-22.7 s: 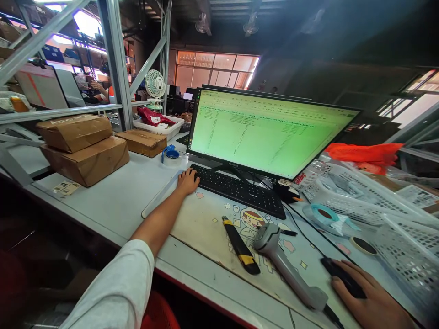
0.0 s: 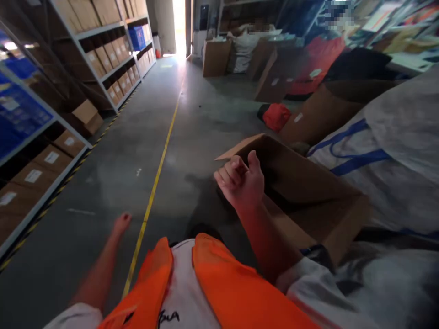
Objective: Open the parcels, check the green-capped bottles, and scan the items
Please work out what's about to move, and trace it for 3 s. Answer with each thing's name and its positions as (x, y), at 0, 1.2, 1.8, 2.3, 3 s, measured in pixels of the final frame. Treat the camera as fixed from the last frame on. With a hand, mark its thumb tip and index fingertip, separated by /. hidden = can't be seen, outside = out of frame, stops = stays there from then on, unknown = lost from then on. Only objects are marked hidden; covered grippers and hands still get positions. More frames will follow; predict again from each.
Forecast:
left hand: (150, 187)/(147, 190) (228, 58)/(228, 58) (258, 42)/(257, 44) (298, 33)/(296, 35) (329, 30)/(329, 31)
right hand: (251, 147)/(234, 170) (231, 52)/(233, 52) (259, 44)/(262, 44) (301, 28)/(303, 31) (334, 22)/(335, 25)

